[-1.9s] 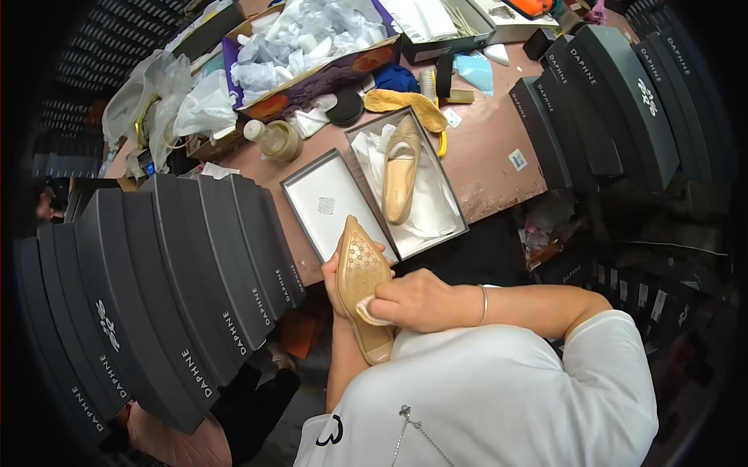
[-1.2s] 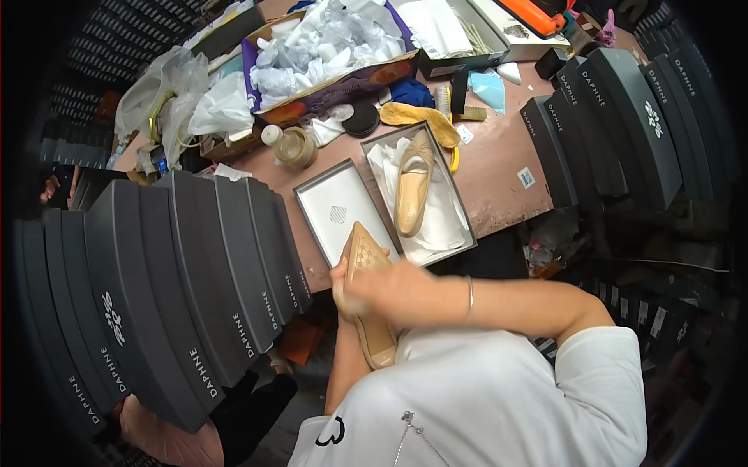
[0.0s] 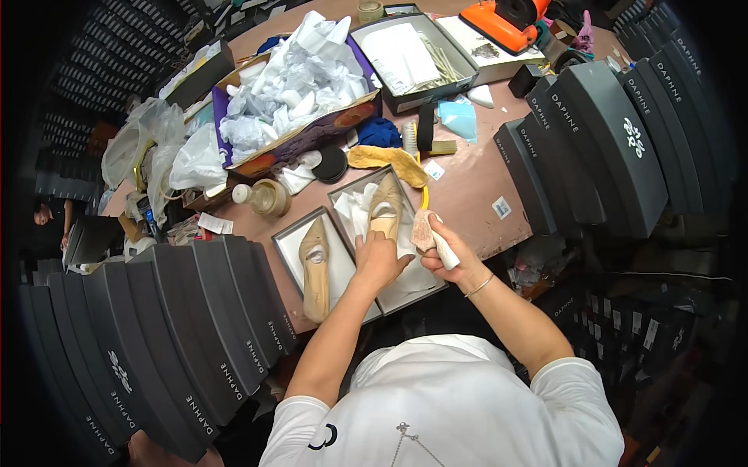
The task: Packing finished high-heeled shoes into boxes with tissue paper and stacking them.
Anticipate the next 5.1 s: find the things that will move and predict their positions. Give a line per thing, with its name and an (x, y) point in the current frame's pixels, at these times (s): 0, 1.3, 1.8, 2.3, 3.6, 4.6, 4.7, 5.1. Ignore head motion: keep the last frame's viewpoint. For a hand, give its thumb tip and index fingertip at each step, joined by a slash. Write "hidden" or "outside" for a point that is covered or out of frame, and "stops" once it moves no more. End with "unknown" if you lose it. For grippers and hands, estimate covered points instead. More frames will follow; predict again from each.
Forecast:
beige high-heeled shoe: (385, 215) (368, 337) (369, 333) (365, 331) (276, 286) (276, 288) (280, 290) (331, 306)
small folded white and yellow cleaning pad: (430, 238) (362, 274) (352, 286) (367, 312) (258, 187) (262, 190) (264, 189) (345, 270)
left hand: (400, 254)/(387, 248) (350, 279)/(381, 265) (350, 277)/(382, 265) (349, 278)/(380, 265) (253, 258)/(291, 236) (254, 269)/(276, 240) (257, 270)/(278, 242) (316, 273)/(339, 248)
right hand: (433, 214)/(427, 225) (370, 279)/(370, 278) (360, 320)/(365, 311) (379, 320)/(379, 317) (259, 193)/(242, 184) (264, 193)/(249, 178) (265, 198)/(250, 184) (354, 274)/(344, 268)

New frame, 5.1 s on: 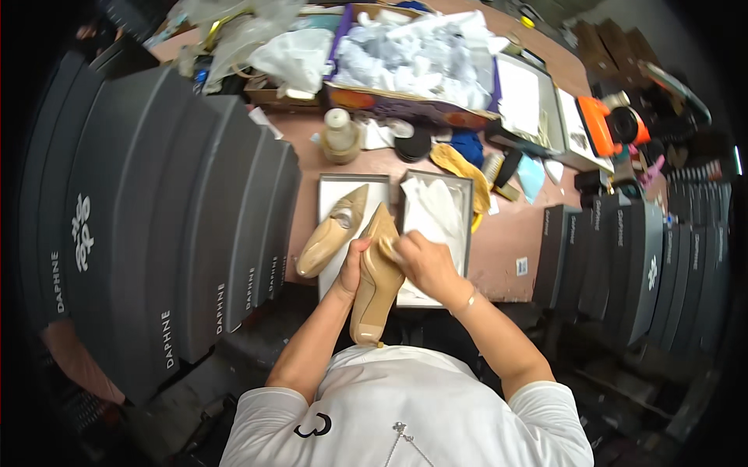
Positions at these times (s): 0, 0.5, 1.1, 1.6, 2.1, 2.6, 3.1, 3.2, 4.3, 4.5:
beige high-heeled shoe: (332, 232) (332, 232) (332, 232) (332, 232) (332, 232) (356, 241) (383, 250) (418, 255) (421, 261) (415, 279)
beige high-heeled shoe: (376, 278) (388, 285) (398, 280) (402, 238) (417, 224) (334, 267) (329, 256) (375, 252) (389, 217) (389, 217)
small folded white and yellow cleaning pad: (392, 249) (377, 296) (443, 198) (489, 250) (513, 219) stops
left hand: (365, 237)/(391, 225) (376, 237)/(401, 236) (382, 219)/(412, 225) (394, 225)/(413, 226) (402, 241)/(390, 217) (313, 291)/(306, 252) (311, 287)/(302, 252) (349, 287)/(343, 249) (383, 263)/(371, 228) (396, 258)/(393, 230)
right hand: (400, 257)/(398, 247) (395, 282)/(398, 276) (431, 219)/(436, 211) (494, 235)/(487, 232) (404, 293)/(435, 237) (337, 252)/(335, 245) (394, 286)/(400, 252) (418, 296)/(432, 259) (433, 290)/(431, 263) (428, 299)/(424, 271)

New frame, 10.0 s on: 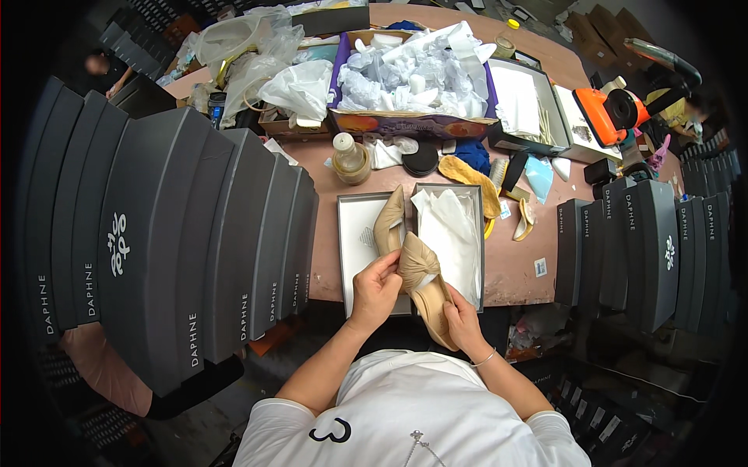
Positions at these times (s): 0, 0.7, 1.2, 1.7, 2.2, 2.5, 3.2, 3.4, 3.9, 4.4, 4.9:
beige high-heeled shoe: (427, 290) (427, 289) (426, 289) (434, 275) (444, 267) (441, 270) (425, 281) (427, 283) (413, 292) (409, 282) (412, 280)
beige high-heeled shoe: (388, 224) (388, 224) (388, 224) (388, 224) (405, 255) (403, 267) (375, 229) (392, 217) stops
left hand: (404, 270)/(401, 248) (403, 271)/(401, 248) (404, 271)/(402, 249) (381, 257)/(359, 234) (383, 274)/(381, 247) (385, 289)/(379, 255) (400, 258)/(395, 220) (414, 257)/(408, 218) (375, 239)/(397, 233) (367, 243)/(389, 235) (401, 264)/(353, 235)
right hand: (446, 304)/(441, 282) (448, 303)/(441, 282) (447, 303)/(440, 282) (447, 298)/(438, 281) (454, 294)/(442, 279) (450, 295)/(436, 282) (441, 301)/(426, 288) (440, 303)/(427, 288) (433, 308)/(421, 293) (436, 310)/(442, 279) (437, 310)/(445, 277)

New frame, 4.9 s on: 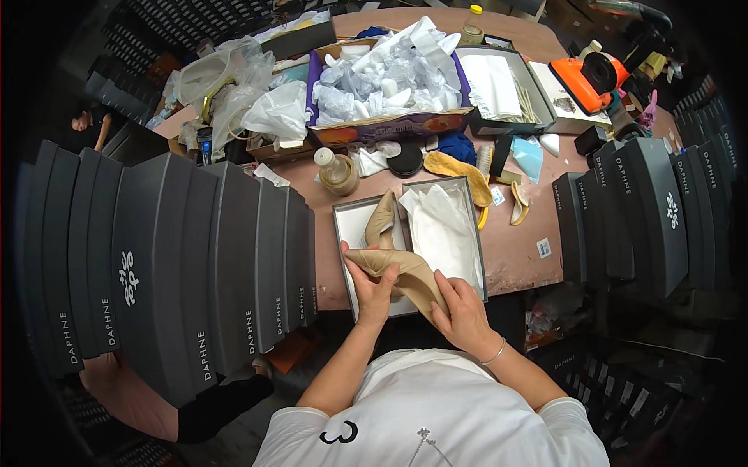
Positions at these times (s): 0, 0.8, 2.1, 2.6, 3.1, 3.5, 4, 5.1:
beige high-heeled shoe: (409, 279) (457, 253) (522, 230) (522, 230) (521, 225) (550, 275) (498, 278) hidden
beige high-heeled shoe: (381, 224) (383, 243) (369, 232) stops
white tissue shoe bag: (442, 233) (442, 233) (450, 241) (459, 223) (430, 230) (464, 221) (489, 231) (556, 240)
left hand: (395, 265)/(348, 243) (391, 267)/(365, 249) (429, 204)/(424, 198) (424, 240)/(407, 181) (368, 249)/(366, 240) (436, 204)/(437, 193) (467, 241)/(458, 224) (489, 262)/(481, 245)
right hand: (437, 305)/(439, 272) (478, 277)/(479, 256) (530, 242)/(539, 231) (466, 217)/(458, 210) (497, 259)/(519, 225) (584, 321)/(556, 308) (546, 299)/(517, 289) (544, 270)/(541, 256)

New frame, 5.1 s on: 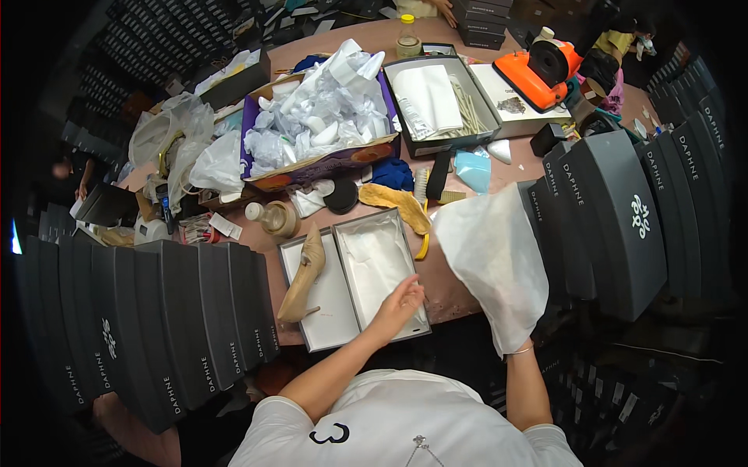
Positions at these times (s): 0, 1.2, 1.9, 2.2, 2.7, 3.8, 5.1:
beige high-heeled shoe: hidden (353, 264) (379, 290) (369, 313) (365, 310) (389, 293) (464, 322)
small folded white and yellow cleaning pad: hidden (459, 220) (378, 332) (360, 351) (358, 350) (454, 235) (454, 235)
white tissue shoe bag: (497, 263) (394, 308) (394, 308) (394, 308) (394, 308) (394, 308) (396, 299)
left hand: (421, 296)/(417, 276) (355, 267)/(374, 243) (342, 277)/(389, 274) (345, 301)/(384, 308) (338, 296)/(381, 303) (367, 291)/(400, 279) (381, 269)/(383, 259)
right hand: (494, 289)/(492, 274) (446, 248)/(452, 239) (388, 338)/(372, 329) (375, 344)/(354, 336) (371, 344)/(357, 335) (417, 318)/(387, 308) (488, 346)/(457, 327)

